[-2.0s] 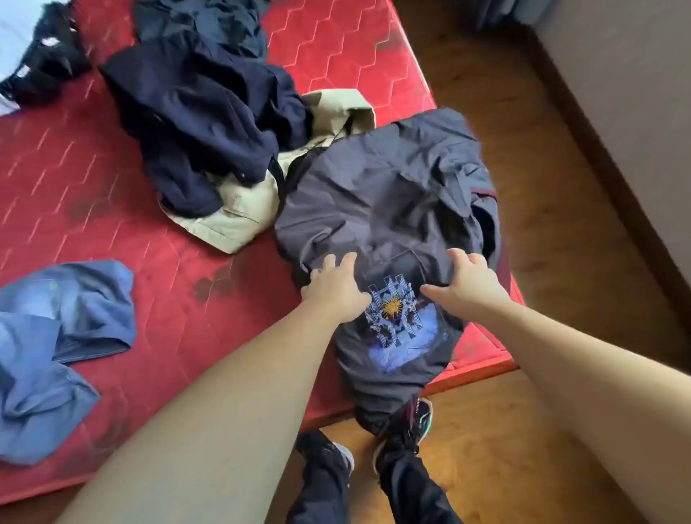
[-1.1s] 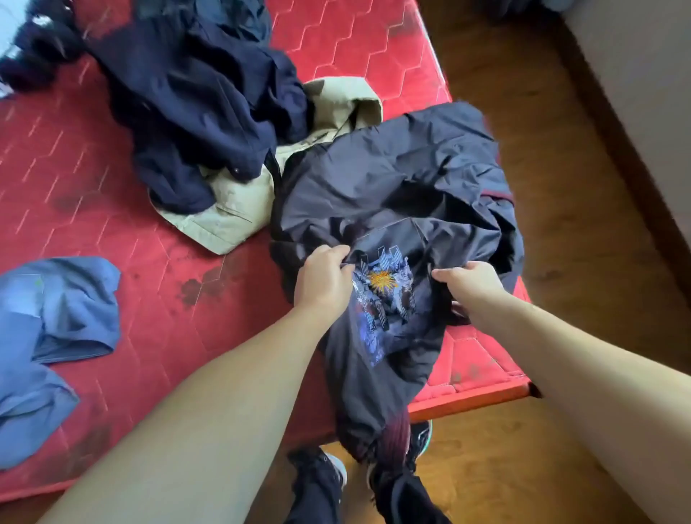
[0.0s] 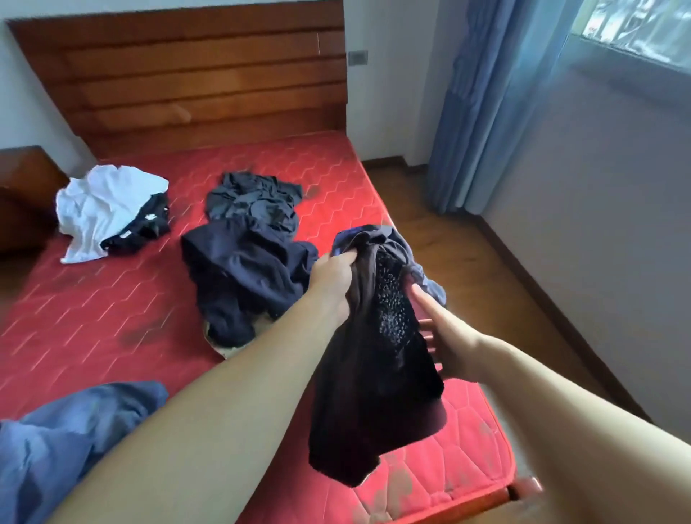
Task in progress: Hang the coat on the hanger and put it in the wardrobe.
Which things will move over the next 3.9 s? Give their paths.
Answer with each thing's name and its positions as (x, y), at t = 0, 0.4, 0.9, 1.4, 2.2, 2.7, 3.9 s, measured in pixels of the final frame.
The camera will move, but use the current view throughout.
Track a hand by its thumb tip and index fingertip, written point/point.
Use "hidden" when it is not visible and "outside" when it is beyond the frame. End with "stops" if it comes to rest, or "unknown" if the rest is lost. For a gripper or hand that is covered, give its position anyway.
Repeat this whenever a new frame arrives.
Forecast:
burgundy coat with black fur collar: (378, 351) (348, 336) (303, 310) (292, 287) (100, 270) outside hidden
left hand: (358, 253)/(361, 247) (311, 252)/(316, 238) (299, 232)/(264, 150) (319, 155)/(309, 130) (5, 198)/outside unknown
right hand: (411, 288)/(397, 339) (373, 249)/(371, 246) (334, 108)/(283, 90) (316, 33)/(310, 8) outside unknown

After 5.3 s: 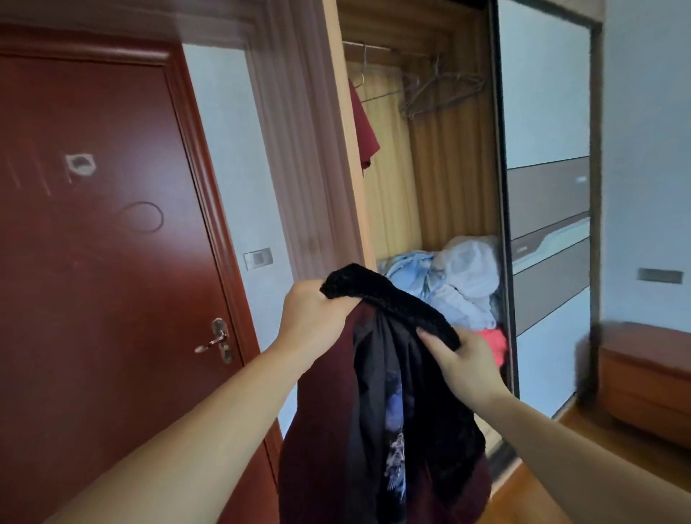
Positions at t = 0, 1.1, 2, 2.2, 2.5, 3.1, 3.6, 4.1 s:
burgundy coat with black fur collar: (387, 405) (462, 226) (418, 184) (412, 173) (399, 164) (388, 166) (392, 162) (402, 175)
blue wire hanger: (378, 84) (378, 84) (378, 84) (378, 84) (375, 83) (363, 85) (366, 68) (380, 114)
left hand: (358, 290)/(334, 314) (430, 188)/(431, 194) (414, 177)/(402, 172) (402, 158)/(395, 153) (385, 146)/(382, 145) (376, 151)/(373, 149) (381, 149)/(377, 147) (390, 156)/(386, 154)
right hand: (418, 331)/(421, 342) (461, 175)/(466, 189) (409, 145)/(414, 157) (403, 127)/(408, 137) (408, 91)/(413, 79) (385, 88)/(386, 98) (392, 77)/(390, 83) (390, 118)/(396, 120)

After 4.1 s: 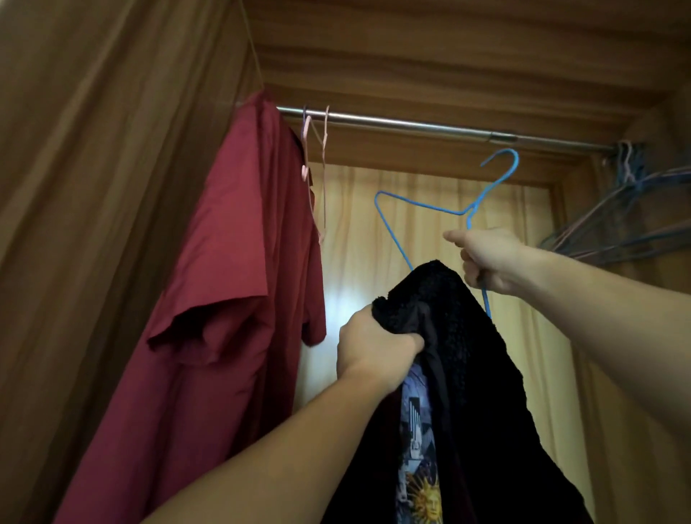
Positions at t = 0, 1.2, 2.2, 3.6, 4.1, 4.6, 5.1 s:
blue wire hanger: (448, 240) outside hidden hidden hidden hidden hidden

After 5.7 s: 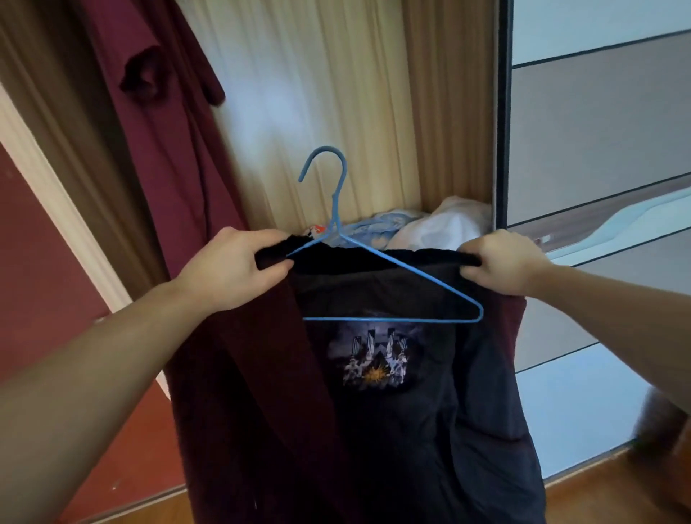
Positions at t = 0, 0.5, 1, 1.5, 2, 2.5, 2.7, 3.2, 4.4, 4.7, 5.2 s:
burgundy coat with black fur collar: (362, 389) (383, 362) (407, 357) (391, 353) (400, 358) (412, 361) (407, 364) (413, 359) (368, 145) (318, 93) (300, 82)
blue wire hanger: (340, 276) (361, 250) (391, 246) (373, 247) (382, 255) (389, 261) (379, 264) (373, 246) outside outside outside
left hand: (287, 262)/(297, 242) (313, 236)/(319, 214) (338, 236)/(347, 209) (319, 236)/(325, 212) (302, 276)/(292, 227) (275, 252)/(286, 232) (284, 238)/(294, 221) (346, 203)/(348, 203) (404, 73)/outside (323, 63)/outside (270, 48)/outside
right hand: (462, 267)/(461, 264) (433, 226)/(437, 221) (416, 233)/(411, 209) (389, 233)/(391, 221) (351, 209)/(390, 220) (364, 207)/(388, 219) (347, 216)/(357, 238) (335, 190)/(355, 197) outside outside outside

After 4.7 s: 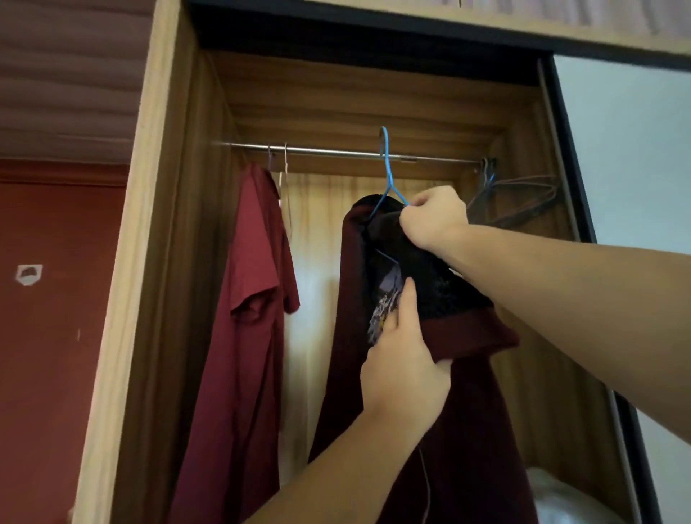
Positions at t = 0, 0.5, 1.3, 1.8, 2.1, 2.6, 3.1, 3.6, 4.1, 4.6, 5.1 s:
burgundy coat with black fur collar: (437, 373) (395, 332) (382, 290) (357, 275) (329, 272) (311, 261) (320, 267) (336, 270) (339, 287) (358, 302) (362, 313)
blue wire hanger: (389, 216) (374, 211) (386, 197) (350, 183) (327, 181) (307, 174) (313, 186) (324, 190) stops
left hand: (450, 348)/(410, 266) (375, 304)/(393, 249) (367, 257)/(391, 224) (329, 245)/(345, 213) (311, 243)/(325, 211) (299, 229)/(313, 201) (310, 237)/(321, 211) (325, 242)/(335, 215) (338, 248)/(329, 229) (348, 257)/(326, 235) (353, 296)/(332, 261)
right hand: (411, 213)/(402, 218) (392, 209)/(389, 202) (398, 196)/(396, 193) (352, 185)/(352, 184) (332, 183)/(335, 186) (316, 174)/(322, 175) (322, 184)/(329, 187) (335, 188)/(341, 192) (327, 205)/(332, 202) (359, 222)/(361, 214) (362, 263)/(383, 233)

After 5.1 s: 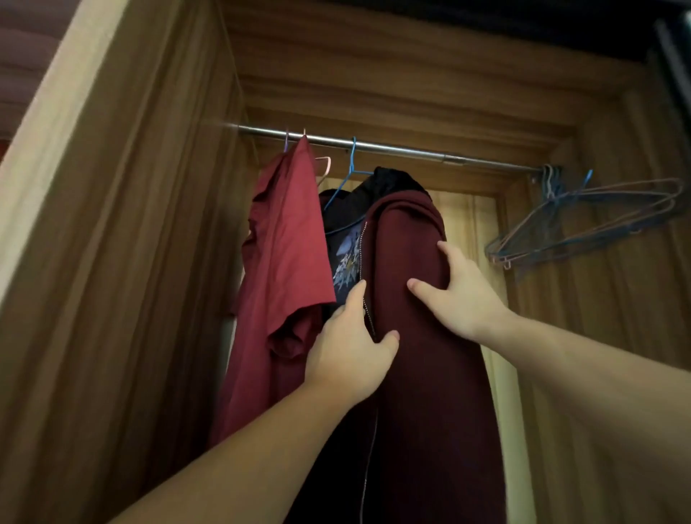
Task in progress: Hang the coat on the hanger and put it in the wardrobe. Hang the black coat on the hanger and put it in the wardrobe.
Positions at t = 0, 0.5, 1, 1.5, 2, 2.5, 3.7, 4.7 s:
burgundy coat with black fur collar: (410, 357) (405, 423) (405, 423) hidden hidden hidden hidden hidden
left hand: (396, 328)/(364, 272) outside/(512, 476) unknown
right hand: (410, 278)/(438, 237) (594, 510)/(591, 418) unknown

